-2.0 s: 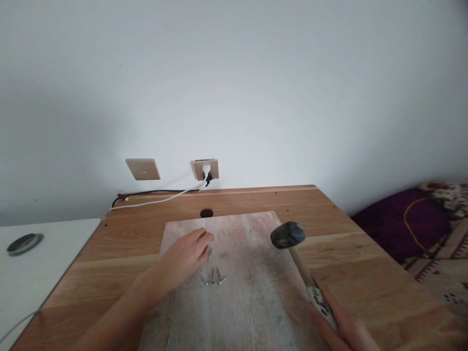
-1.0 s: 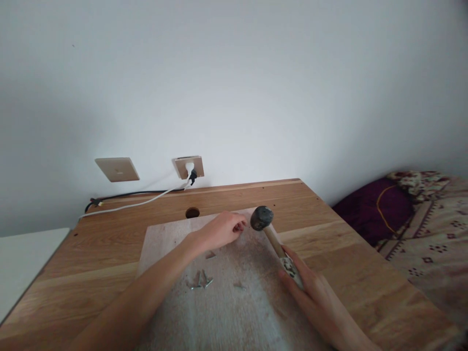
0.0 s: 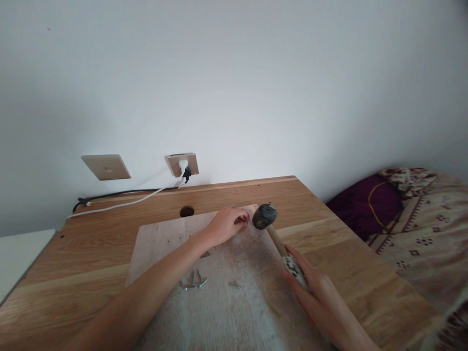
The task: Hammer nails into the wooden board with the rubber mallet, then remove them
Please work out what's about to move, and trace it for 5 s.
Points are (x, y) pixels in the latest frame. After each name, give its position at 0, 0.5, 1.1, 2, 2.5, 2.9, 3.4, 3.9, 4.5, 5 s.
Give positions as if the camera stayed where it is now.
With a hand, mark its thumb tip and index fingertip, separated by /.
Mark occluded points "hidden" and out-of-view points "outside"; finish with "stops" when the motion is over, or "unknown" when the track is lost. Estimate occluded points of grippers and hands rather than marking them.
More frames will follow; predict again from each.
black rubber mallet with wooden handle: (278, 242) (273, 240) (274, 243) (272, 242) (272, 242) (270, 244) (266, 243) (259, 244) stops
small metal nail: hidden hidden hidden (208, 236) (236, 224) (236, 224) (235, 224) (232, 223) hidden hidden
left hand: (245, 225)/(248, 226) (241, 226)/(249, 214) (196, 247)/(197, 247) (201, 242)/(206, 244) (231, 225)/(239, 226) (229, 226)/(238, 228) (229, 227)/(239, 226) (228, 229)/(238, 219) (198, 260)/(206, 260) (211, 245)/(216, 251)
right hand: (285, 267)/(280, 247) (281, 267)/(275, 244) (282, 270)/(275, 247) (282, 271)/(275, 247) (282, 271)/(276, 248) (280, 270)/(274, 248) (275, 271)/(269, 247) stops

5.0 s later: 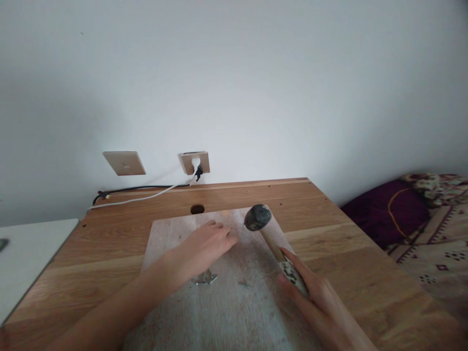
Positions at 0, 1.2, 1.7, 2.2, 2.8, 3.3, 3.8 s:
black rubber mallet with wooden handle: (273, 245) (260, 245) (257, 245) (259, 248) (265, 247) stops
small metal nail: (233, 237) (231, 224) (231, 227) hidden hidden hidden hidden
small metal nail: hidden hidden hidden hidden hidden (223, 265) (220, 228)
left hand: (221, 243)/(226, 249) (229, 228)/(237, 220) (221, 232)/(230, 222) (212, 280)/(216, 286) (209, 288)/(215, 293) (216, 267)/(222, 272) (218, 230)/(223, 232)
right hand: (283, 273)/(277, 249) (269, 274)/(263, 249) (265, 274)/(259, 248) (268, 275)/(263, 251) (274, 277)/(271, 252) stops

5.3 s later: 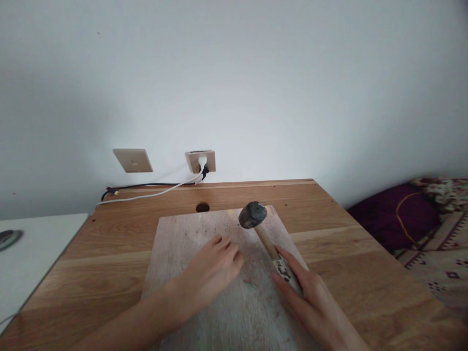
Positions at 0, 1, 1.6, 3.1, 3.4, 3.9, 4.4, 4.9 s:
black rubber mallet with wooden handle: (268, 244) (245, 247) (241, 247) (257, 244) (253, 245) (241, 249) (231, 250) (233, 249)
small metal nail: hidden hidden hidden (202, 280) (202, 280) (202, 280) (202, 280) (198, 258)
left hand: (231, 259)/(234, 262) (213, 230)/(216, 230) (212, 231)/(218, 221) (204, 230)/(207, 231) (204, 231)/(207, 233) (205, 231)/(209, 232) (202, 233)/(209, 222) (202, 281)/(204, 277)
right hand: (274, 271)/(269, 248) (253, 275)/(246, 248) (248, 275)/(243, 251) (264, 275)/(260, 246) (259, 276)/(254, 247) (250, 278)/(242, 251) (239, 280)/(236, 253) (239, 276)/(235, 252)

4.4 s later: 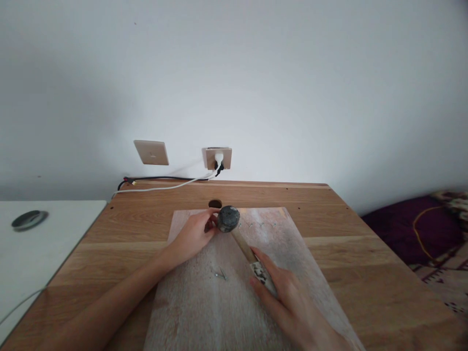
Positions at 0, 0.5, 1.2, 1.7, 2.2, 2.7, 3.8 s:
black rubber mallet with wooden handle: (245, 248) (248, 246) (256, 244) (254, 246) (243, 247) (236, 245) (249, 243)
small metal nail: (216, 275) (212, 252) (207, 227) (209, 227) (211, 224) (208, 224) hidden
left hand: (214, 229)/(222, 218) (215, 275)/(218, 272) (207, 229)/(209, 235) (206, 227)/(210, 232) (210, 227)/(211, 229) (205, 228)/(211, 216) (197, 243)/(202, 242)
right hand: (254, 278)/(249, 251) (255, 274)/(249, 250) (263, 272)/(258, 247) (263, 274)/(256, 249) (251, 277)/(247, 249) (242, 274)/(238, 248) (254, 271)/(250, 245)

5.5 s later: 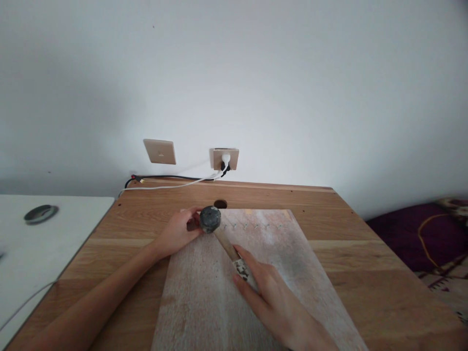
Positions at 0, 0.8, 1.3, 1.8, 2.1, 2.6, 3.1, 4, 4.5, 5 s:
black rubber mallet with wooden handle: (227, 247) (291, 289) (306, 283) stops
pale wooden board: (241, 277) (241, 277) (296, 276) (348, 276) (358, 274) (282, 260) (245, 276) (246, 274) stops
right hand: (239, 280)/(232, 248) (268, 309)/(266, 300) unknown

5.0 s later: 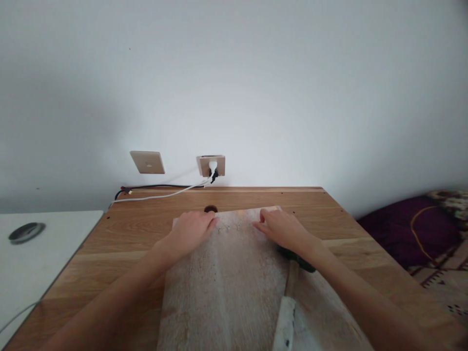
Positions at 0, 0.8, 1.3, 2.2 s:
left hand: (217, 220)/(210, 228) (221, 227)/(218, 236) (218, 215)/(215, 224) (239, 223)/(238, 231)
right hand: (255, 222)/(263, 227) (247, 223)/(249, 226) (238, 224)/(246, 234) (237, 236)/(229, 236)

